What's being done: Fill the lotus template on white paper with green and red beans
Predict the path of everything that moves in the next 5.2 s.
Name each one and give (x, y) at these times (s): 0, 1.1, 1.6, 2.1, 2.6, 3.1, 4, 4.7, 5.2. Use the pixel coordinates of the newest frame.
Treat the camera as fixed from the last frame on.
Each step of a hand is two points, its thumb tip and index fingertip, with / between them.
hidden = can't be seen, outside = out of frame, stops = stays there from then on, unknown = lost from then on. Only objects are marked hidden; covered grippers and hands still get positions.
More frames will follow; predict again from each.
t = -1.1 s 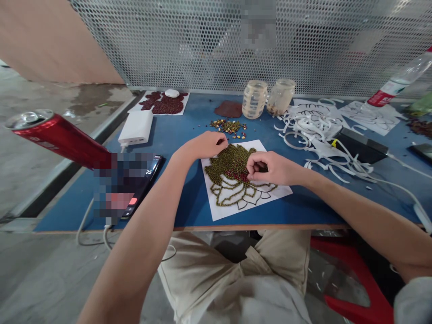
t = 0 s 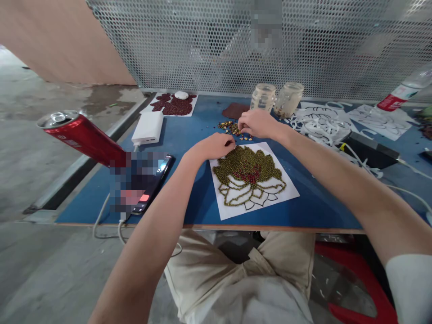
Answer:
small bean: hidden hidden (241, 126) (254, 171) (252, 188) (252, 187) hidden hidden hidden
small bean: hidden hidden hidden hidden hidden hidden hidden (247, 127) (256, 185)
right hand: (243, 131)/(241, 132) (244, 128)/(242, 129) (244, 129)/(244, 129) (259, 171)/(260, 174) (255, 188)/(258, 194) (253, 188)/(258, 189) (255, 128)/(253, 129) (248, 127)/(247, 128) (259, 188)/(262, 190)

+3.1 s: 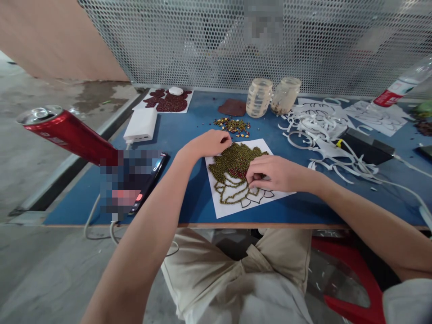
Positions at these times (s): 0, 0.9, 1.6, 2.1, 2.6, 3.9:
small bean: hidden hidden (243, 124) (253, 183) (251, 184) hidden
right hand: (249, 186)/(254, 187) (251, 125)/(250, 126) (245, 124)/(243, 125) (255, 185)/(258, 188) (252, 188)/(255, 186) (250, 128)/(249, 129)

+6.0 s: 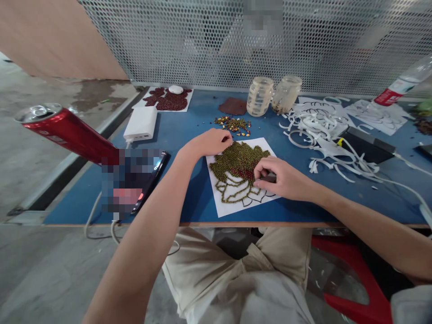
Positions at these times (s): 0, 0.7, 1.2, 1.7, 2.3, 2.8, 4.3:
small bean: hidden hidden hidden hidden hidden (245, 127) (251, 185)
right hand: (254, 184)/(260, 182) (251, 182)/(255, 173) (249, 179)/(257, 171) (264, 156)/(270, 158) (270, 142)/(272, 122) (246, 126)/(247, 128) (250, 189)/(256, 189)

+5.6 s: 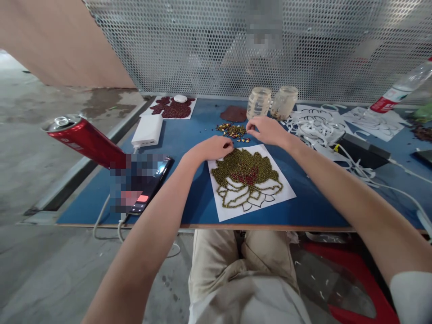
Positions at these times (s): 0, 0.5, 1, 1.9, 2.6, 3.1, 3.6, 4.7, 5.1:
small bean: hidden (242, 131) (251, 181) (252, 189) hidden hidden hidden hidden hidden
right hand: (248, 133)/(247, 134) (244, 131)/(243, 133) (251, 181)/(254, 186) (250, 195)/(255, 190) (250, 194)/(255, 189) (252, 170)/(258, 170) (253, 133)/(252, 134) (256, 192)/(260, 195) (253, 193)/(258, 194)

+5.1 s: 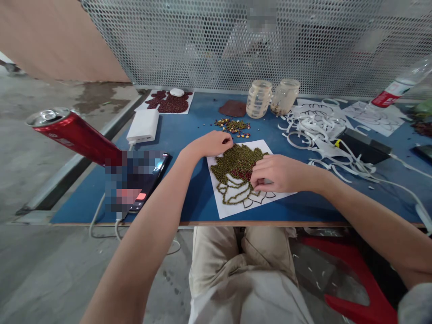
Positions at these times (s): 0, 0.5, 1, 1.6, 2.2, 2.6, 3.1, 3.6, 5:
right hand: (253, 189)/(259, 190) (250, 179)/(258, 175) (250, 126)/(248, 127) (242, 127)/(242, 128) (246, 130)/(250, 130) (264, 160)/(261, 163) (274, 142)/(271, 144) (269, 146)/(269, 148) (265, 147)/(266, 150)

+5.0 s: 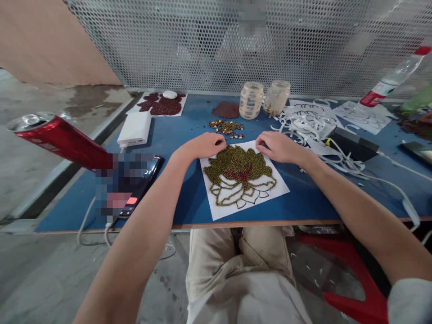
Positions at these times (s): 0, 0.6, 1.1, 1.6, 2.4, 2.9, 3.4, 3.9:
small bean: (257, 147) (249, 185) (250, 184) hidden hidden hidden hidden hidden
small bean: hidden hidden hidden hidden hidden hidden (236, 124) (248, 177)
right hand: (258, 147)/(259, 151) (252, 186)/(254, 189) (249, 188)/(253, 185) (248, 187)/(254, 182) (252, 143)/(258, 146) (240, 127)/(241, 127) (239, 126)/(239, 126) (255, 180)/(256, 181)

